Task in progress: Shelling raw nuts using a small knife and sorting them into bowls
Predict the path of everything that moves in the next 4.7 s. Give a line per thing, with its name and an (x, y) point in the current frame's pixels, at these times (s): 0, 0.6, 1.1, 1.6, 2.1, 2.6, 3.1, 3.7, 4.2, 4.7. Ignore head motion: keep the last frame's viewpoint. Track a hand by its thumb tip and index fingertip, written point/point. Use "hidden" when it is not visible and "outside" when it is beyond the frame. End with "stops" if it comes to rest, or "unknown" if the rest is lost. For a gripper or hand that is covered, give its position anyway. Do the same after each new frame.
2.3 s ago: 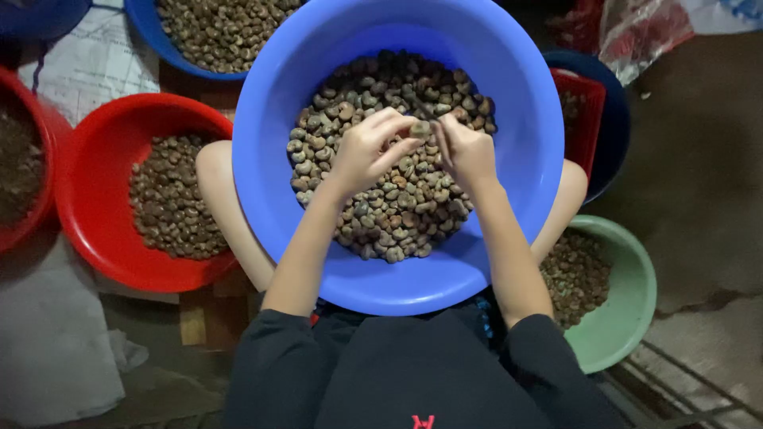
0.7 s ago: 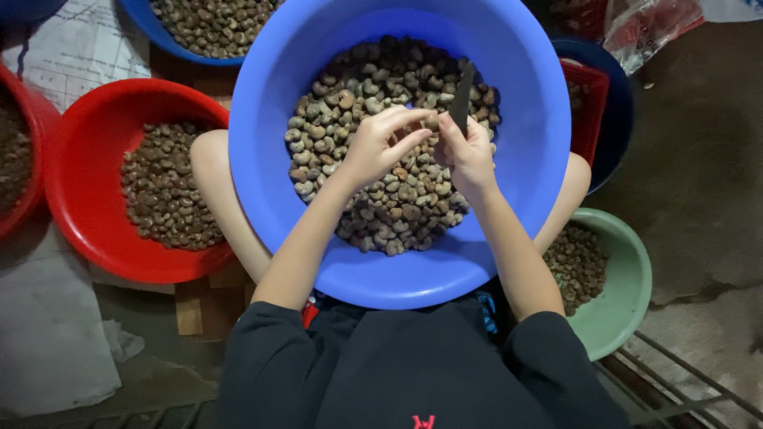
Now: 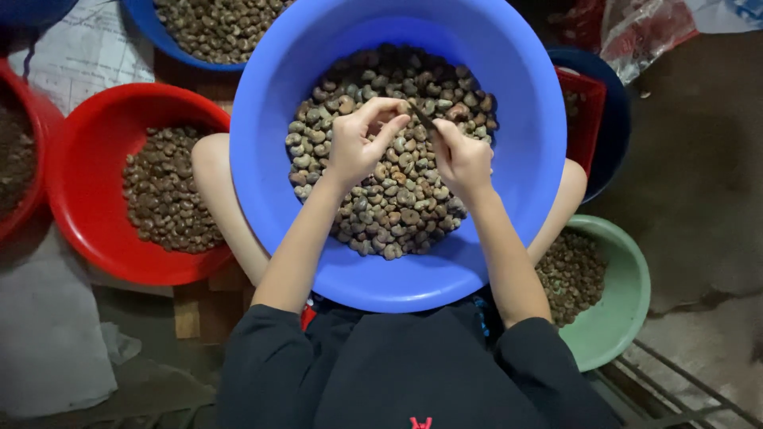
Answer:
small dark-bladed knife: (426, 120) (434, 104) (443, 105) (426, 111) (441, 120) (433, 129) (443, 120) (517, 88) (464, 105) (465, 102)
raw cashew nut: (403, 107) (419, 127) (422, 128) (410, 117) (416, 143) (416, 128) (421, 136) hidden hidden hidden
left hand: (408, 117)/(406, 109) (414, 133)/(420, 118) (412, 133)/(423, 144) (406, 127)/(415, 126) (419, 155)/(419, 140) (418, 136)/(417, 129) (423, 153)/(418, 146) (409, 152)/(408, 146) (432, 150)/(433, 144) (433, 135)/(438, 112)
right hand: (432, 131)/(428, 123) (429, 120)/(420, 130) (428, 131)/(424, 119) (435, 127)/(435, 125) (429, 136)/(426, 144) (438, 132)/(440, 133) (417, 140)/(424, 134) (490, 94)/(497, 95) (446, 118)/(450, 118) (445, 118)/(446, 111)

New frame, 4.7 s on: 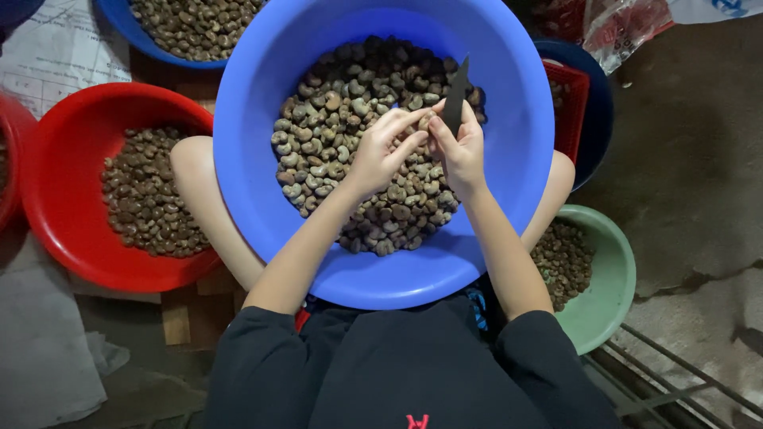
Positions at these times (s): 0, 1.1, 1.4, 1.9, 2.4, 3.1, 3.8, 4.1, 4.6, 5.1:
small dark-bladed knife: (454, 100) (431, 115) (422, 123) (441, 106) (424, 122) (420, 131) (427, 110) (442, 108) (436, 116) (416, 130)
raw cashew nut: (426, 120) (390, 102) (390, 100) (418, 134) (409, 123) (405, 121) (420, 135) (395, 124) (404, 127) (392, 111)
left hand: (423, 134)/(427, 110) (392, 113)/(390, 90) (390, 113)/(391, 91) (417, 143)/(417, 117) (404, 130)/(413, 130) (402, 133)/(401, 123) (418, 145)/(420, 129) (402, 137)/(402, 118) (399, 136)/(408, 117) (390, 121)/(392, 109)
right hand: (434, 116)/(436, 109) (437, 126)/(436, 115) (427, 130)/(422, 122) (426, 124)/(420, 122) (429, 134)/(430, 133) (430, 134)/(432, 145) (419, 134)/(409, 125) (437, 123)/(424, 125) (417, 127)/(424, 125) (420, 137)/(424, 132)

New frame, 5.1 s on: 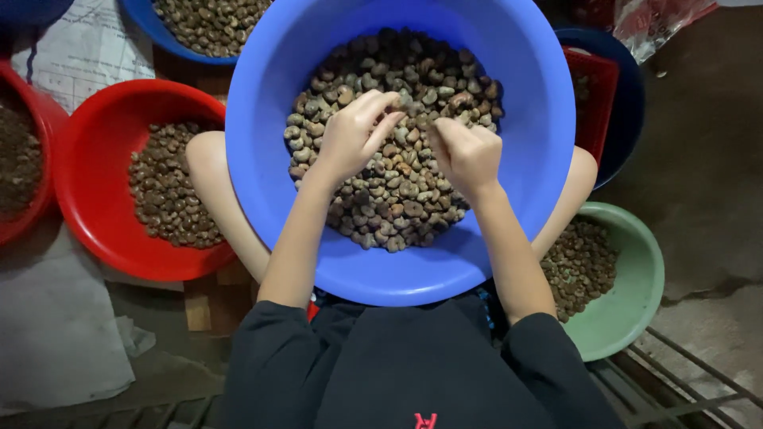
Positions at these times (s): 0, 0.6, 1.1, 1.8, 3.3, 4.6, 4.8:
small dark-bladed knife: (427, 123) (607, 78) (636, 88) (596, 77) (471, 94) (468, 113) (470, 111)
raw cashew nut: (401, 104) (582, 94) hidden hidden hidden hidden hidden
raw cashew nut: hidden hidden hidden hidden (434, 113) (448, 141) (444, 130)
left hand: (399, 115)/(401, 101) (444, 165)/(446, 164) (452, 111)/(475, 107) (457, 207)/(462, 181) (429, 121)/(439, 114) (447, 157)/(442, 137) (442, 142)/(443, 125)
right hand: (430, 130)/(435, 125) (563, 80)/(623, 73) (608, 87)/(639, 86) (572, 85)/(590, 85) (471, 111)/(456, 115) (455, 130)/(458, 140) (458, 124)/(459, 131)

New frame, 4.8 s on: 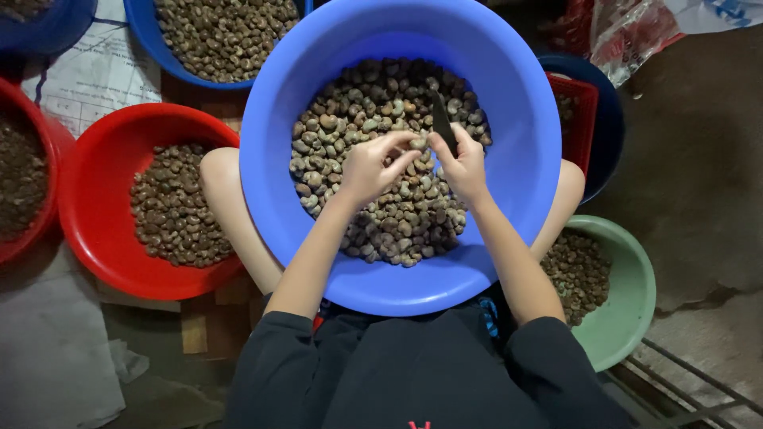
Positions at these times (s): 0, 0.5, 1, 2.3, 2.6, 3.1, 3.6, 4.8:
small dark-bladed knife: (442, 124) (425, 132) (428, 132) (578, 80) (450, 98) (413, 108) (420, 118) (413, 108)
raw cashew nut: (417, 142) (402, 129) (411, 146) hidden hidden hidden hidden hidden
left hand: (416, 153)/(416, 137) (397, 139)/(400, 124) (413, 155)/(415, 140) (405, 168)/(403, 166) (396, 156)/(391, 157) (395, 129)/(388, 115) (394, 138)/(410, 141) (390, 137)/(391, 133)
right hand: (431, 136)/(433, 143) (437, 142)/(438, 143) (421, 149)/(414, 153) (532, 78)/(570, 71) (430, 113)/(446, 99) (399, 125)/(405, 135) (408, 141)/(409, 135) (422, 124)/(429, 126)

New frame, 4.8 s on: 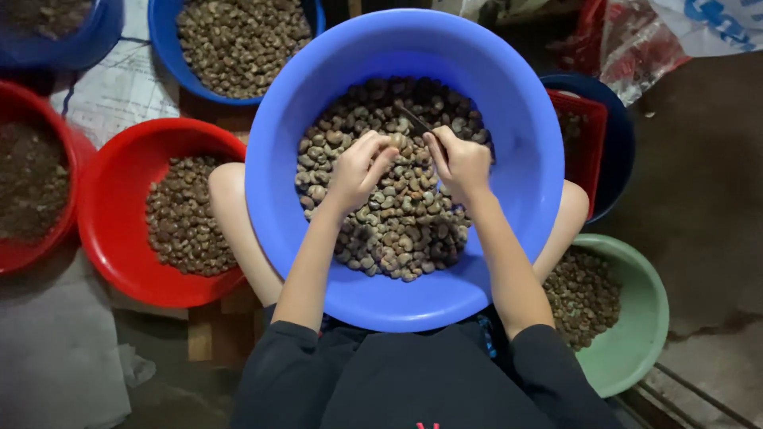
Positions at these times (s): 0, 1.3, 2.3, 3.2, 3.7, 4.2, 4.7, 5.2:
small dark-bladed knife: (418, 124) (414, 131) (425, 126) (423, 129) (431, 127) (413, 139) (413, 140) (428, 119)
raw cashew nut: (398, 142) (397, 141) (425, 153) (402, 136) (411, 144) (383, 123) (389, 128) (404, 141)
left hand: (395, 150)/(396, 147) (392, 150)/(387, 136) (420, 168)/(419, 166) (391, 136)/(391, 127) (402, 152)/(405, 139) (385, 132)/(379, 118) (389, 139)/(384, 125) (403, 150)/(405, 136)
right hand: (427, 139)/(433, 141) (417, 139)/(419, 155) (411, 153)/(415, 149) (402, 147)/(411, 136) (416, 145)/(419, 142) (418, 151)/(422, 149) (424, 144)/(422, 147) (430, 131)/(427, 154)

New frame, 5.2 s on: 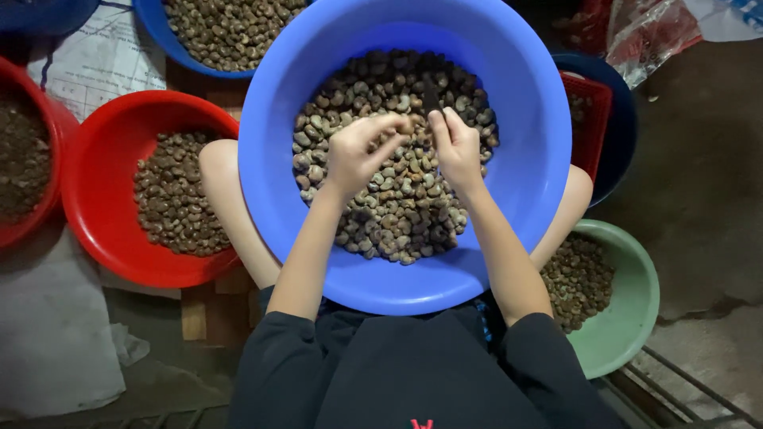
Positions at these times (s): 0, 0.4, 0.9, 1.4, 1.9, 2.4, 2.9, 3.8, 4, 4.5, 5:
small dark-bladed knife: (432, 100) (441, 101) (416, 118) (418, 121) (425, 125) (416, 116) (433, 106) (424, 121) (441, 105) (631, 113) (506, 92)
raw cashew nut: (407, 124) (417, 132) (399, 123) (398, 124) (396, 123) (405, 152) (400, 127) (404, 123) (420, 132) hidden hidden
left hand: (405, 133)/(408, 119) (414, 144)/(415, 133) (402, 138)/(404, 129) (396, 135)/(397, 125) (393, 132)/(399, 125) (410, 159)/(404, 145) (412, 142)/(404, 134) (404, 130)/(407, 139) (418, 145)/(425, 138) (391, 180)/(385, 183) (381, 191)/(379, 187)
right hand: (434, 113)/(430, 138) (426, 125)/(427, 139) (431, 126)/(433, 135) (426, 127)/(434, 137) (429, 129)/(436, 131) (411, 132)/(411, 146) (440, 120)/(425, 137) (427, 127)/(435, 134) (425, 131)/(428, 120) (614, 100)/(639, 96) (486, 101)/(488, 104)

